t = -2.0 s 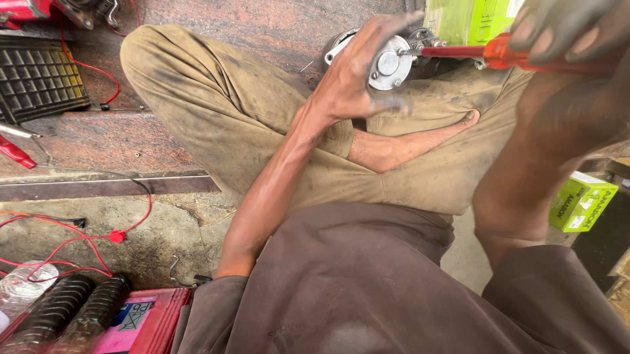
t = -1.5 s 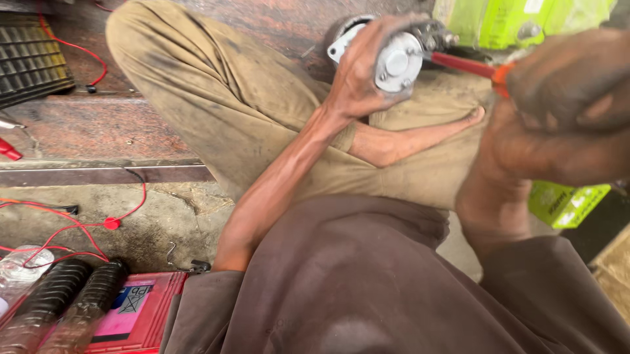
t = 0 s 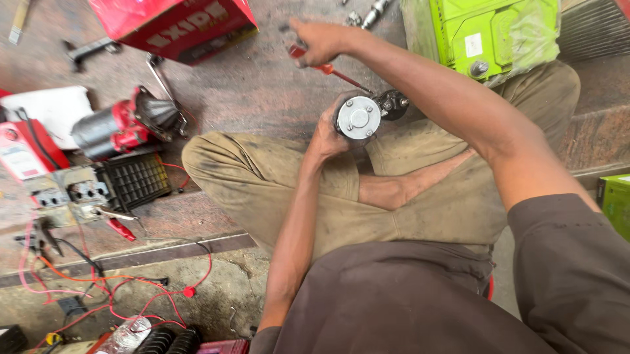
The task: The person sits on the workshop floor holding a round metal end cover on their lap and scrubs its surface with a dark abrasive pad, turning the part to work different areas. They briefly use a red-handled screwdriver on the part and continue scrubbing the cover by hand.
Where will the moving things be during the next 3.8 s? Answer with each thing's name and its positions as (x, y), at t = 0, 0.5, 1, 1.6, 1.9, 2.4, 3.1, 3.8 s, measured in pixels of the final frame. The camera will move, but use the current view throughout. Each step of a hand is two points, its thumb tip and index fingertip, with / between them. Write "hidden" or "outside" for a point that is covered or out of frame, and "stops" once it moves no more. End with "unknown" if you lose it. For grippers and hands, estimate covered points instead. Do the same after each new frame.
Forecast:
starter motor with round silver end cover: (360, 116) (361, 120) (361, 123) (363, 117) (365, 117) (361, 116) (359, 117) (340, 111)
small dark abrasive pad: hidden (386, 48) (417, 67) (375, 121) (374, 119) (378, 107) (377, 114) (359, 107)
left hand: (385, 133)/(373, 83) (374, 140)/(367, 96) (371, 143)/(367, 101) (374, 136)/(364, 96) (375, 139)/(365, 98) (375, 134)/(365, 95) (374, 133)/(360, 89) (370, 123)/(359, 90)
right hand: (283, 58)/(265, 22) (389, 67)/(380, 45) (407, 71)/(412, 58) (373, 124)/(377, 116) (373, 115)/(377, 109) (373, 113)/(377, 104) (373, 116)/(379, 108) (362, 117)/(366, 102)

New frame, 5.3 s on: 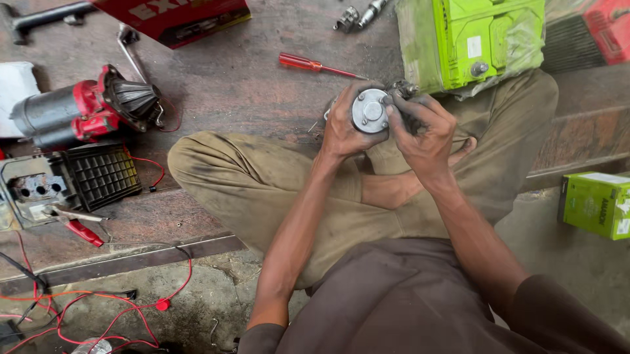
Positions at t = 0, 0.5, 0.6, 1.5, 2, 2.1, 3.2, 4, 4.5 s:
small dark abrasive pad: (389, 102) (393, 97) (396, 103) (391, 106) (399, 105) (388, 118) (383, 108) (387, 108) (365, 130)
right hand: (393, 112)/(398, 99) (392, 101)/(397, 87) (392, 102)/(397, 87) (395, 117)/(398, 103) (402, 115)/(398, 102) (399, 116)/(397, 104) (395, 114)/(384, 105) (396, 113)/(385, 102) (367, 137)/(364, 128)

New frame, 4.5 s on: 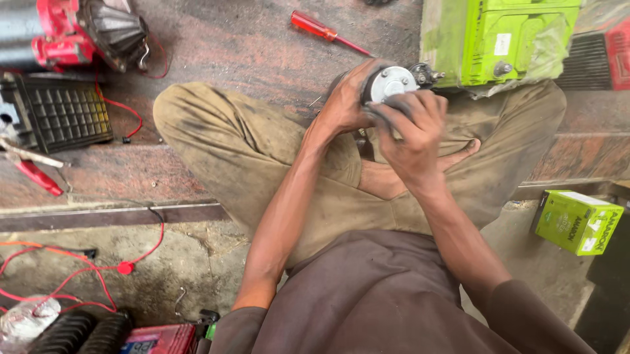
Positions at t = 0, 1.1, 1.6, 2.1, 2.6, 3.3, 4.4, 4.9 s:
starter motor with round silver end cover: (390, 87) (375, 96) (378, 93) (386, 96) (386, 97) (377, 98) (391, 95) (392, 93)
small dark abrasive pad: (375, 111) hidden (373, 102) (394, 78) (398, 91) (390, 79) (419, 59) (418, 65)
left hand: (390, 109)/(394, 66) (387, 117)/(394, 70) (389, 119)/(396, 72) (384, 124)/(397, 66) (384, 124)/(397, 78) (386, 119)/(397, 75) (386, 123)/(398, 74) (386, 124)/(400, 70)
right hand: (375, 119)/(375, 109) (385, 98)/(381, 83) (401, 93)/(389, 81) (407, 79)/(407, 66) (399, 93)/(403, 79) (401, 83)/(408, 70) (420, 65)/(413, 58) (428, 67)/(413, 60)

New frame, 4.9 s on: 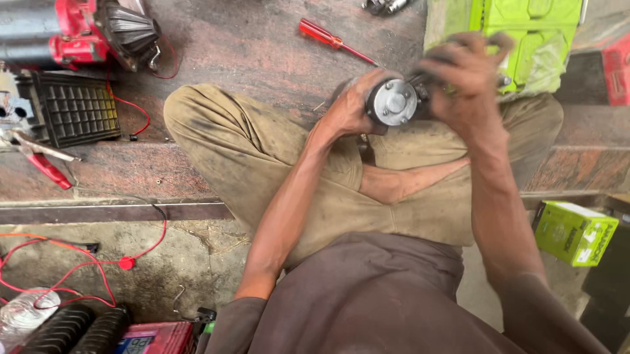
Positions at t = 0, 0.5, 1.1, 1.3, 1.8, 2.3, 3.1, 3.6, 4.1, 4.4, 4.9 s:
starter motor with round silver end cover: (393, 101) (390, 104) (391, 103) (392, 102) (392, 103) (395, 98) (390, 102) (371, 104) (367, 102) (374, 103) (384, 108)
small dark abrasive pad: (418, 75) (394, 84) (395, 84) (395, 83) (394, 85) (417, 75) hidden hidden hidden hidden (392, 96)
left hand: (386, 131)/(401, 79) (382, 132)/(398, 80) (384, 131)/(399, 76) (386, 131)/(398, 78) (384, 132)/(399, 80) (388, 127)/(403, 77) (381, 120)/(397, 63) (379, 121)/(389, 83) (373, 120)/(385, 84) (383, 125)/(390, 77) (394, 131)/(402, 85)
right hand: (428, 77)/(413, 70) (424, 84)/(407, 80) (427, 83)/(406, 82) (429, 80)/(407, 79) (423, 85)/(402, 85) (449, 81)/(424, 77) (426, 84)/(409, 75) (403, 120)/(405, 91) (385, 107)/(389, 92) (384, 95)/(396, 74) (395, 105)/(396, 87)

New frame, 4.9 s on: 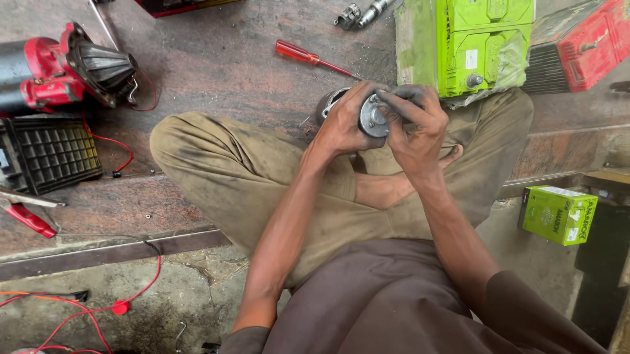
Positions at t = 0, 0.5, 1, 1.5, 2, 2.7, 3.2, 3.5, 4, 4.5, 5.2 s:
small dark abrasive pad: (380, 100) (389, 99) (382, 97) (419, 97) (411, 133) (397, 124) (397, 134) (401, 139) (398, 147) (401, 148) (399, 139)
left hand: (384, 134)/(387, 89) (383, 136)/(388, 91) (383, 136)/(383, 91) (383, 137)/(387, 96) (380, 138)/(379, 94) (386, 136)/(378, 94) (391, 134)/(377, 97) (393, 135)/(380, 96) stops
right hand: (383, 109)/(383, 91) (397, 99)/(390, 86) (395, 103)/(388, 86) (414, 99)/(415, 90) (408, 133)/(411, 122) (395, 134)/(403, 124) (392, 132)/(396, 129) (401, 133)/(406, 130) (399, 128)/(400, 124) (400, 127)/(405, 122) (396, 129)/(402, 127)

